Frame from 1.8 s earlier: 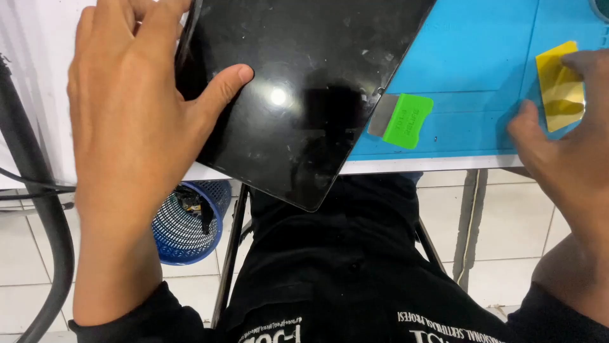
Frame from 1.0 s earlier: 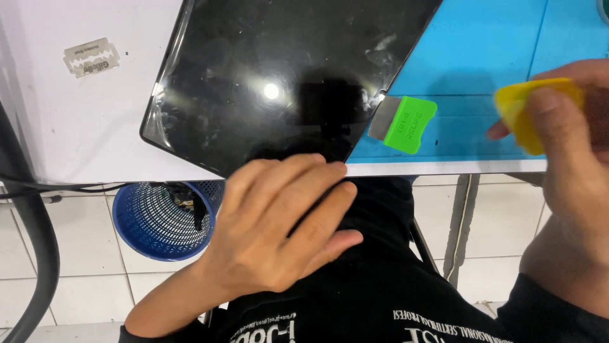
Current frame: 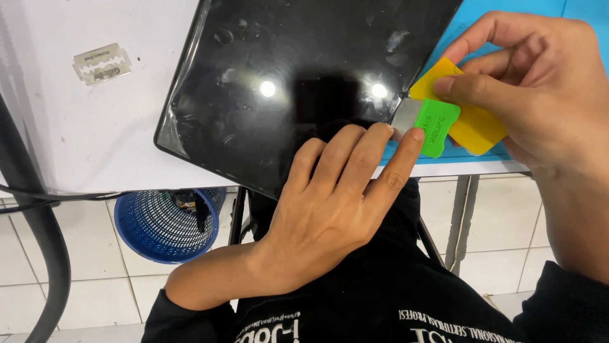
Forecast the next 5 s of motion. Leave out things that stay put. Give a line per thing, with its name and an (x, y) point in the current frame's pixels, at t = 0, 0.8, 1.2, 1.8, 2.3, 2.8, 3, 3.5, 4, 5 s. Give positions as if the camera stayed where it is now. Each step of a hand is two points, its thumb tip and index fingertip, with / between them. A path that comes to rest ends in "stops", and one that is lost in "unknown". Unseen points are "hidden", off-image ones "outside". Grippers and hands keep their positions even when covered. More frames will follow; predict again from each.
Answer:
yellow plastic card: (459, 106) (448, 91) (449, 99) (422, 106) (420, 107) (420, 109) (439, 97) (520, 62) (466, 91) (471, 117)
right hand: (430, 81)/(442, 66) (470, 75)/(454, 93) (456, 101)/(432, 101) (462, 112)/(421, 103) (455, 116)/(414, 106) (465, 111)/(416, 108) (490, 90)/(446, 77) (516, 48)/(545, 44) (446, 88)/(460, 25) (428, 80)/(445, 75)

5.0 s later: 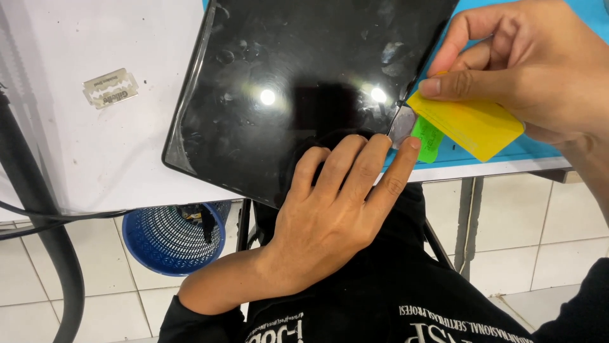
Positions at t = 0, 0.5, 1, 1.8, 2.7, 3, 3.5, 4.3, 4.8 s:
yellow plastic card: (466, 121) (462, 122) (459, 127) (455, 129) (452, 129) stops
right hand: (422, 87)/(438, 82) (415, 87)/(438, 84) (411, 90)/(435, 92) (409, 94)/(431, 93) (408, 96)/(427, 96) (409, 98)/(426, 97) (410, 92)/(430, 96) stops

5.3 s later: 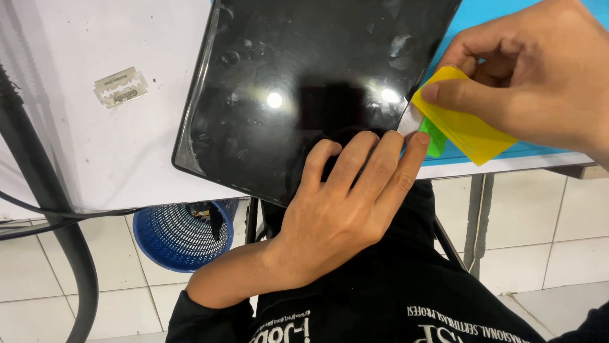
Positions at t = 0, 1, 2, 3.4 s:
left hand: (397, 161)/(417, 135) (403, 156)/(419, 135) (405, 152)/(419, 134) (405, 151)/(417, 134)
right hand: (418, 86)/(442, 104) (423, 86)/(427, 110) stops

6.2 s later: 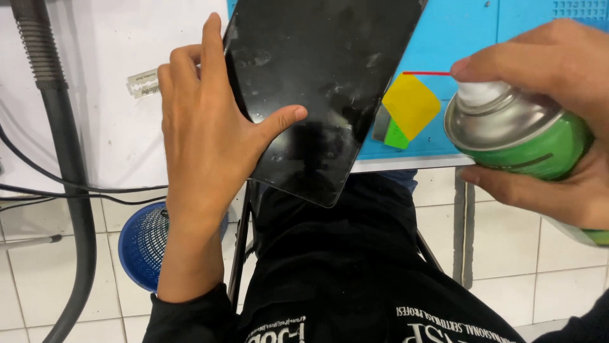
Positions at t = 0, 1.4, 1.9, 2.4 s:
black tablet: (319, 67) (310, 82) (310, 77) (279, 5)
yellow plastic card: (411, 106) (411, 106) (411, 106) (473, 38)
left hand: (310, 106)/(214, 23) (267, 88)/(232, 39) (257, 70)/(249, 45) (207, 70)/(163, 27)

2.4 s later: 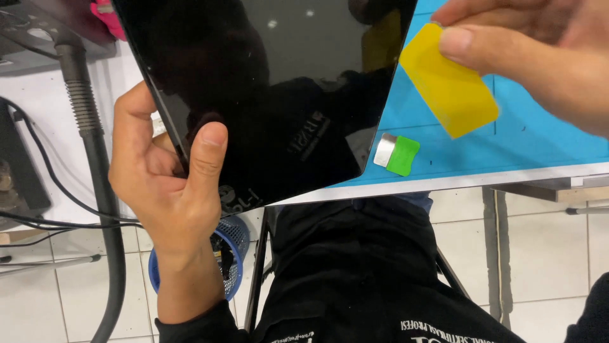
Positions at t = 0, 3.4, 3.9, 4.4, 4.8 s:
black tablet: (276, 62) (281, 80) (286, 86) stops
yellow plastic card: (449, 81) (400, 56) (383, 61) (384, 65) (382, 61)
left hand: (216, 122)/(181, 88) (233, 125)/(210, 101) (241, 122)/(222, 101) stops
right hand: (454, 51)/(453, 22) (381, 70)/(384, 89) stops

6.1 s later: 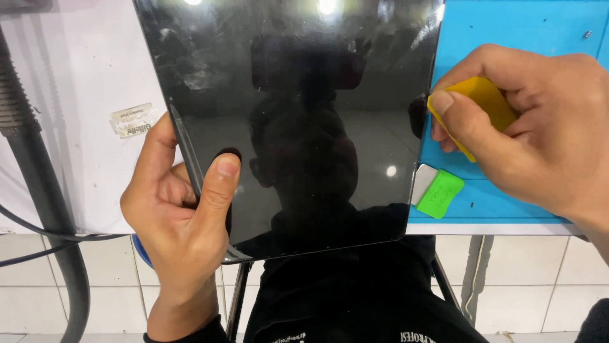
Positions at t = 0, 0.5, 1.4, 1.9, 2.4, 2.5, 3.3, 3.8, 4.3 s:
yellow plastic card: (471, 114) (472, 117) (469, 130) (471, 122) (470, 128) (471, 130) (463, 146) (459, 154) (466, 143)
right hand: (439, 94)/(436, 118) (440, 95)/(436, 120) (434, 103)/(440, 133) (441, 100)/(438, 125) (435, 101)/(438, 128) (435, 103)/(437, 128) (435, 120)/(434, 139) (435, 130)/(433, 148) (441, 117)/(439, 144)

